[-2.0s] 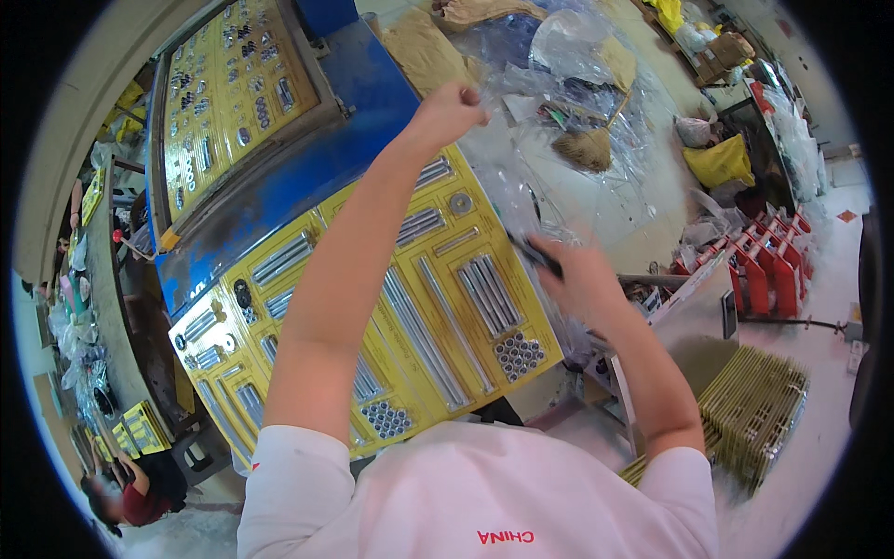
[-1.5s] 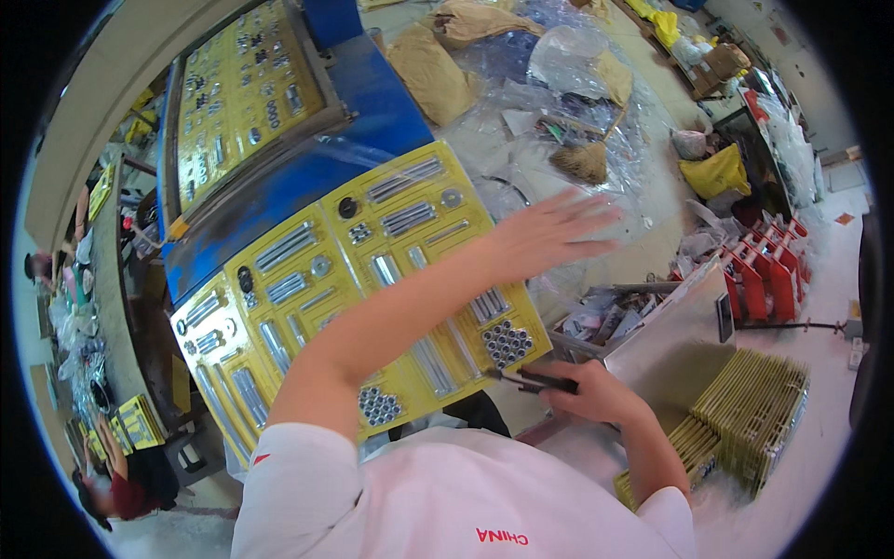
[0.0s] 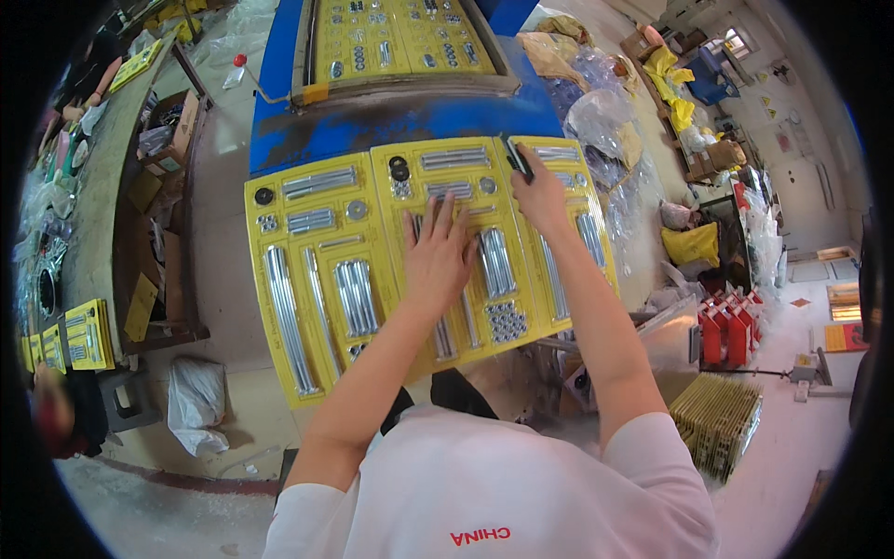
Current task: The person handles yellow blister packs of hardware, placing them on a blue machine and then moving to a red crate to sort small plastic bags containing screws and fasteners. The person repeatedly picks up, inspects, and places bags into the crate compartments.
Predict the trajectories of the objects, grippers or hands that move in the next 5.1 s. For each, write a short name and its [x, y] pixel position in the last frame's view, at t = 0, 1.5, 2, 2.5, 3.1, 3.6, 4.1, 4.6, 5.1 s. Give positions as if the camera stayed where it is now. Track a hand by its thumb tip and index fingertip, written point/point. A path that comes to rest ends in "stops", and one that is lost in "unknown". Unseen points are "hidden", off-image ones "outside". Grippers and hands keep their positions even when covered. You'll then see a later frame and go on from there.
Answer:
yellow blister pack of hardware: [319, 268] [320, 277] [457, 254] [552, 236] [545, 223] [446, 99] [510, 106] [621, 323] [622, 385]
black utility knife: [517, 158] [446, 382] [549, 330] [635, 309] [662, 261] [585, 79] [600, 99] [659, 397] [615, 439]
left hand: [461, 239]/[454, 204] [296, 161]/[296, 151] [419, 123]/[405, 121] [532, 124]/[516, 125] [480, 135]/[457, 148] [299, 129]/[282, 129] [353, 63]/[337, 65] [640, 252]/[629, 252] [673, 354]/[676, 352]
right hand: [514, 176]/[518, 148] [431, 400]/[430, 393] [512, 339]/[502, 350] [596, 321]/[584, 324] [631, 259]/[629, 267] [555, 85]/[558, 92] [579, 113]/[572, 110] [640, 387]/[632, 387] [602, 420]/[599, 424]

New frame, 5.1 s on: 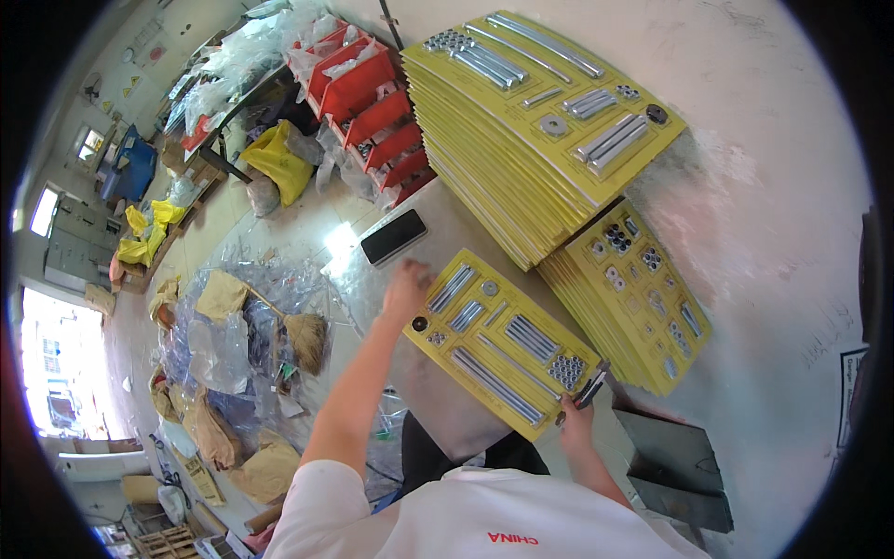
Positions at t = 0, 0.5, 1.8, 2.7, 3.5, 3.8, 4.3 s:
yellow blister pack of hardware: [503, 344] [464, 289] [468, 231] stops
black utility knife: [588, 390] [535, 349] [495, 337] [495, 337] hidden hidden hidden
smartphone: [393, 236] [355, 226] [324, 345] [164, 246] [184, 119] [193, 109] [192, 94]
left hand: [425, 278]/[419, 261] [364, 248]/[341, 232] [319, 357]/[310, 307] [178, 344]/[177, 337] [180, 203]/[182, 200] [184, 184]/[185, 182] [180, 150]/[181, 149]
right hand: [562, 396]/[567, 394] [521, 349]/[531, 347] [349, 311]/[326, 332] [185, 221]/[175, 236] [203, 105]/[193, 124] [210, 97]/[203, 111] [205, 84]/[202, 97]

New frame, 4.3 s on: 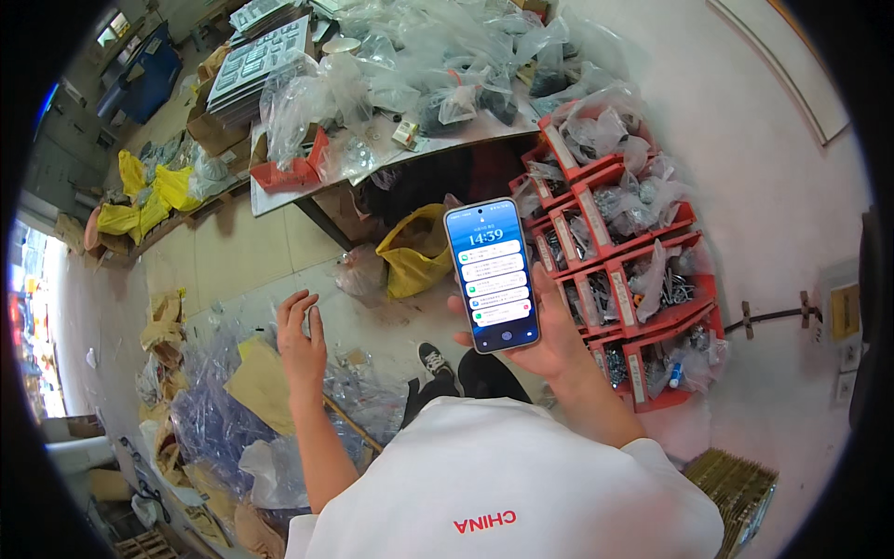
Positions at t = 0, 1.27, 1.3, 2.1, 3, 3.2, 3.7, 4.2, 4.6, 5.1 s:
bag of dark parts with red tie: [482, 103] [482, 103] [482, 103] [482, 103] [482, 103] [482, 103] [482, 103] [482, 103] [482, 103] [454, 100]
clear bag of small silver fasteners: hidden [551, 92] [551, 92] [551, 92] [551, 92] [551, 92] [551, 92] [551, 92] [580, 76] [568, 91]
left hand: [313, 312]/[314, 301] [334, 205]/[336, 200] [331, 205]/[333, 200] [322, 215]/[325, 212] [341, 211]/[343, 208] [341, 207]/[343, 205] [345, 198]/[347, 196] [398, 156]/[399, 154] [423, 139]/[424, 136] [452, 127]/[442, 116]
right hand: [544, 259]/[479, 255] [508, 330]/[517, 335] [507, 331]/[516, 336] [480, 344]/[486, 352] [469, 388]/[463, 397] [469, 404]/[461, 413] [495, 271]/[491, 278] [507, 93]/[510, 84] [545, 92]/[547, 92] [504, 98]/[509, 91]

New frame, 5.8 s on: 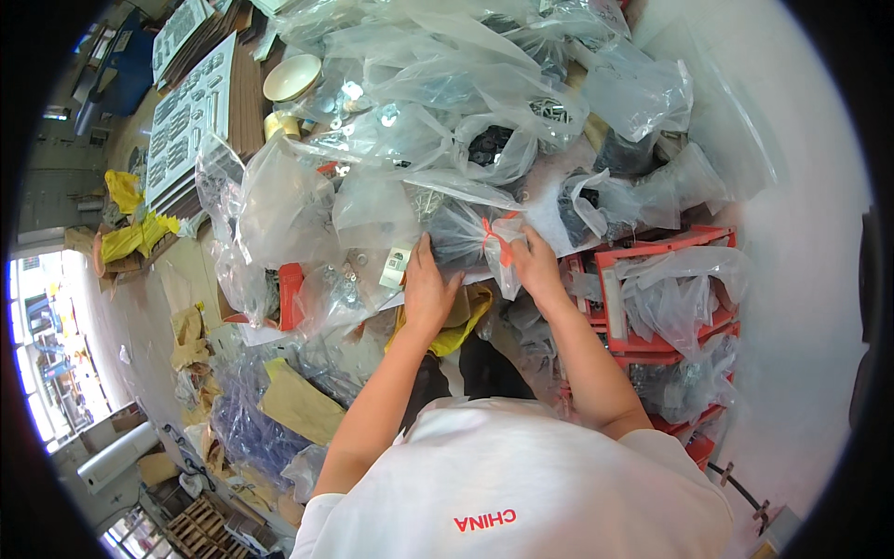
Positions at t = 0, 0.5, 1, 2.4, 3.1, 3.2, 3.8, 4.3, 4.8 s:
bag of dark parts with red tie: [475, 238] [529, 255] [555, 230] stops
clear bag of screws: [423, 204] [423, 204] [423, 204] [511, 324] [670, 451] [679, 443] hidden hidden hidden
small white and green box: [395, 267] [395, 267] [407, 262] [420, 277] [414, 279] [414, 279] [406, 261] [356, 270] [355, 273]
small zip bag of metal parts: hidden hidden hidden hidden hidden hidden hidden [444, 226] [441, 256]
left hand: [458, 274]/[425, 237] [538, 286]/[513, 248] [402, 264]/[402, 244] [409, 298]/[420, 290] [449, 325]/[460, 325] [437, 324]/[448, 323] [420, 280]/[395, 254] [352, 282]/[331, 274] [415, 291]/[408, 271]
right hand: [511, 240]/[512, 230] [548, 226]/[534, 220] [541, 246]/[537, 230] [529, 327]/[523, 323] [682, 476]/[682, 473] [687, 470]/[689, 467] [619, 352]/[622, 343] [466, 246]/[463, 231] [455, 271]/[457, 266]

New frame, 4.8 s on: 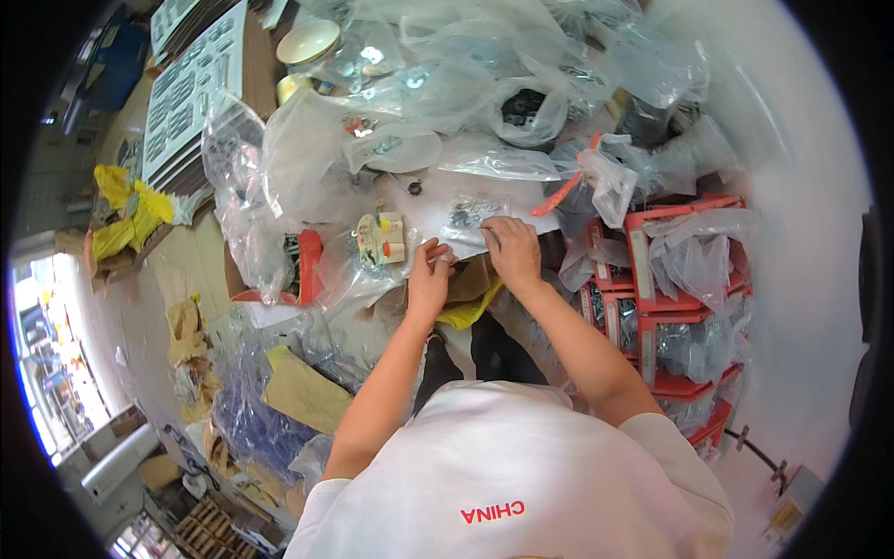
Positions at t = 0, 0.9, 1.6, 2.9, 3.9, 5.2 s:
clear bag of screws: hidden [689, 408] [689, 408] [689, 408] [717, 379] [700, 419]
small zip bag of metal parts: [472, 218] [469, 247] [514, 312] [477, 355] [572, 341] [573, 337]
left hand: [445, 256]/[435, 237] [454, 241]/[458, 240] [509, 329]/[516, 307] [476, 364]/[481, 341] [576, 351]/[584, 330] [576, 344]/[585, 328]
right hand: [487, 234]/[488, 228] [462, 271]/[467, 258] [512, 338]/[531, 319] [708, 355]/[718, 356] [744, 430]/[741, 427] [695, 463]/[694, 465]

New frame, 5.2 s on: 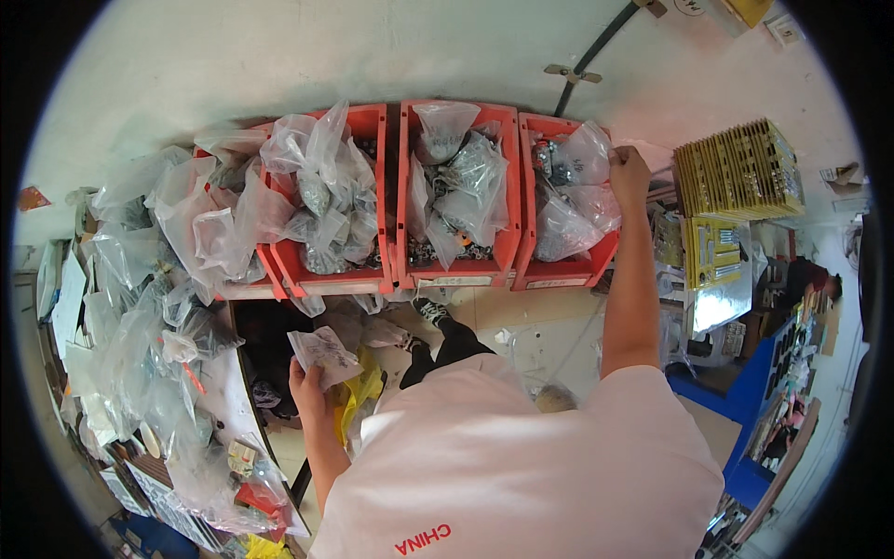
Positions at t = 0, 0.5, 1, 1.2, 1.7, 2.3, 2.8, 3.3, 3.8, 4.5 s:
small zip bag of metal parts: [324, 355] [329, 363] [328, 393] [324, 382] [332, 371] [330, 385] [328, 369] [320, 362] [297, 269] [291, 271]
clear zip bag of nuts: [330, 245] [330, 245] [330, 249] [346, 227] [452, 209] stops
crumpled clear bag of fasteners: [324, 179] [324, 179] [324, 179] [324, 179] [324, 179] [324, 179] [332, 215] [331, 217] [297, 186] [323, 190]
left hand: [316, 366]/[309, 348] [325, 375]/[316, 357] [325, 403]/[313, 389] [322, 394]/[312, 380] [332, 385]/[323, 370] [334, 398]/[324, 385] [329, 380]/[317, 368] [321, 367]/[303, 354] [300, 279]/[294, 282] [287, 278]/[285, 285]
right hand: [606, 157]/[612, 156] [369, 193]/[383, 180] [333, 233]/[335, 213] [373, 228]/[374, 195] [479, 191]/[475, 172] [298, 276]/[302, 236] [343, 180]/[328, 179] [353, 178]/[336, 176] [298, 253]/[280, 244] [323, 161]/[336, 140]

